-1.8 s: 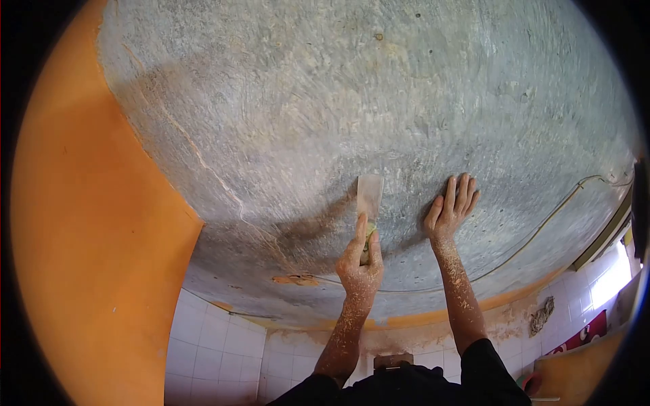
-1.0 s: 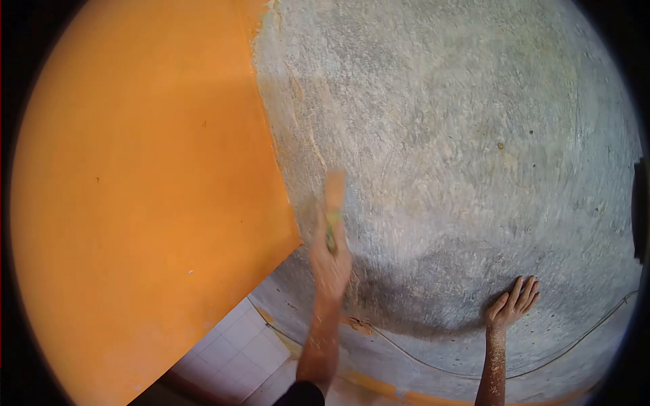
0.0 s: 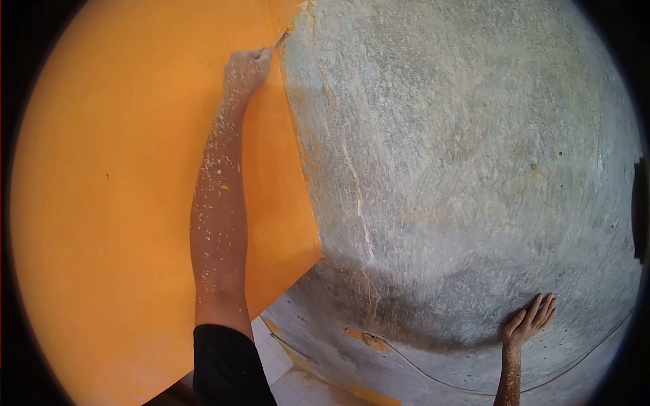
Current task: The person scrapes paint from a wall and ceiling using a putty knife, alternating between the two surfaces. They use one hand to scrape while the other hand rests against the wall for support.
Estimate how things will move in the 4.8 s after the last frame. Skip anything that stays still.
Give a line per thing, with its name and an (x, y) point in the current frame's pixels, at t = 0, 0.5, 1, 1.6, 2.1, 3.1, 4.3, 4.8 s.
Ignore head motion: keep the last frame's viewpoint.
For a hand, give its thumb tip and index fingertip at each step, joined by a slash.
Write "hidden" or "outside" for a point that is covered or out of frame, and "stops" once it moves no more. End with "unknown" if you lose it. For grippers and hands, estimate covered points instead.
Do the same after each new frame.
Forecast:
left hand: (271, 50)/(264, 56) (276, 46)/(263, 55) (277, 35)/(264, 39) (281, 34)/(267, 51) (272, 35)/(262, 54) (272, 43)/(262, 61) (274, 46)/(264, 54) (276, 34)/(267, 45)

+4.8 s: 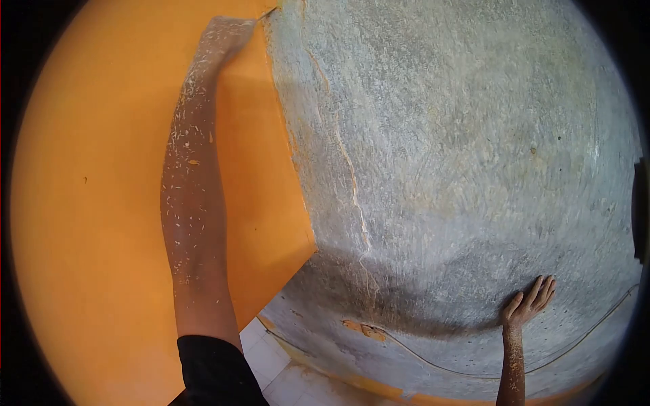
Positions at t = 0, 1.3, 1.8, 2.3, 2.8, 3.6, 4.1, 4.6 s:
putty knife with yellow-green handle: (264, 15) (465, 252) (478, 250) (510, 196) (502, 13) hidden hidden hidden
left hand: (265, 17)/(253, 29) (469, 277)/(461, 253) (486, 276)/(474, 251) (431, 267)/(420, 249) (411, 281)/(419, 265) (414, 280)/(426, 268) stops

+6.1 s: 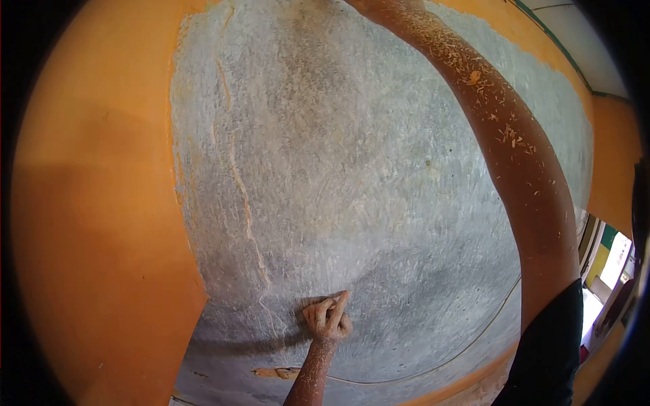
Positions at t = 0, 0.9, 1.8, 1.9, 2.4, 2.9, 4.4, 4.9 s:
putty knife with yellow-green handle: hidden hidden outside outside (233, 4) (222, 14) (231, 7) outside
right hand: outside outside outside outside (243, 3)/(265, 0) (228, 10)/(249, 8) (239, 3)/outside (252, 1)/outside

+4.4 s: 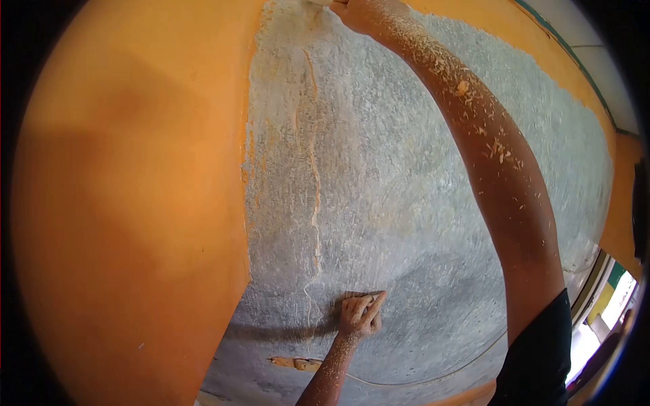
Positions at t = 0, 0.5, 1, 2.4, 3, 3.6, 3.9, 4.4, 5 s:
putty knife with yellow-green handle: (327, 3) (349, 3) (351, 3) outside (308, 4) (307, 6) (306, 3) outside (298, 2)
right hand: (338, 3)/(356, 1) (351, 4)/(357, 2) (360, 5)/(378, 10) outside/(337, 1) (318, 4)/(333, 6) (311, 6)/(322, 5) (306, 6)/(315, 6) stops

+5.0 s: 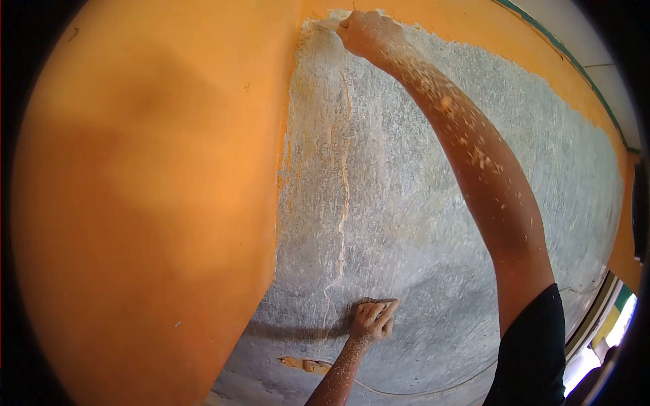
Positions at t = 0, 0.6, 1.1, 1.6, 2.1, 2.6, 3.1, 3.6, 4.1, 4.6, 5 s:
putty knife with yellow-green handle: (336, 25) (348, 18) (349, 23) (346, 28) (339, 26) (333, 25) (326, 23) (330, 24) (327, 33) (324, 41) (377, 113)
right hand: (341, 29)/(352, 29) (356, 15)/(373, 17) (352, 20)/(371, 20) (359, 30)/(372, 28) (330, 25)/(346, 21) (332, 17)/(349, 17) (334, 25)/(347, 25) (347, 27)/(351, 24) (336, 40)/(343, 36) (331, 52)/(337, 53) (384, 128)/(385, 125)

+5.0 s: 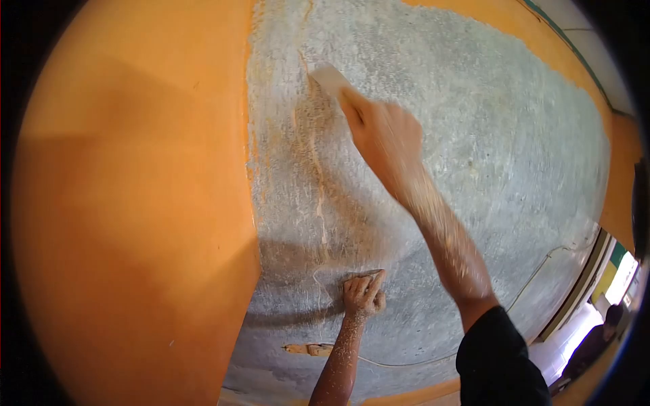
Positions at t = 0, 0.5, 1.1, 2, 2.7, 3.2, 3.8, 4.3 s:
putty knife with yellow-green handle: (340, 88) (414, 79) (403, 49) (401, 62) (398, 63) (378, 60) (374, 66) (373, 57)
right hand: (349, 104)/(350, 101) (426, 88)/(431, 98) (414, 58)/(419, 60) (411, 70)/(416, 73) (409, 74)/(412, 76) (388, 74)/(388, 72) (383, 74)/(385, 75) (381, 66)/(382, 64)

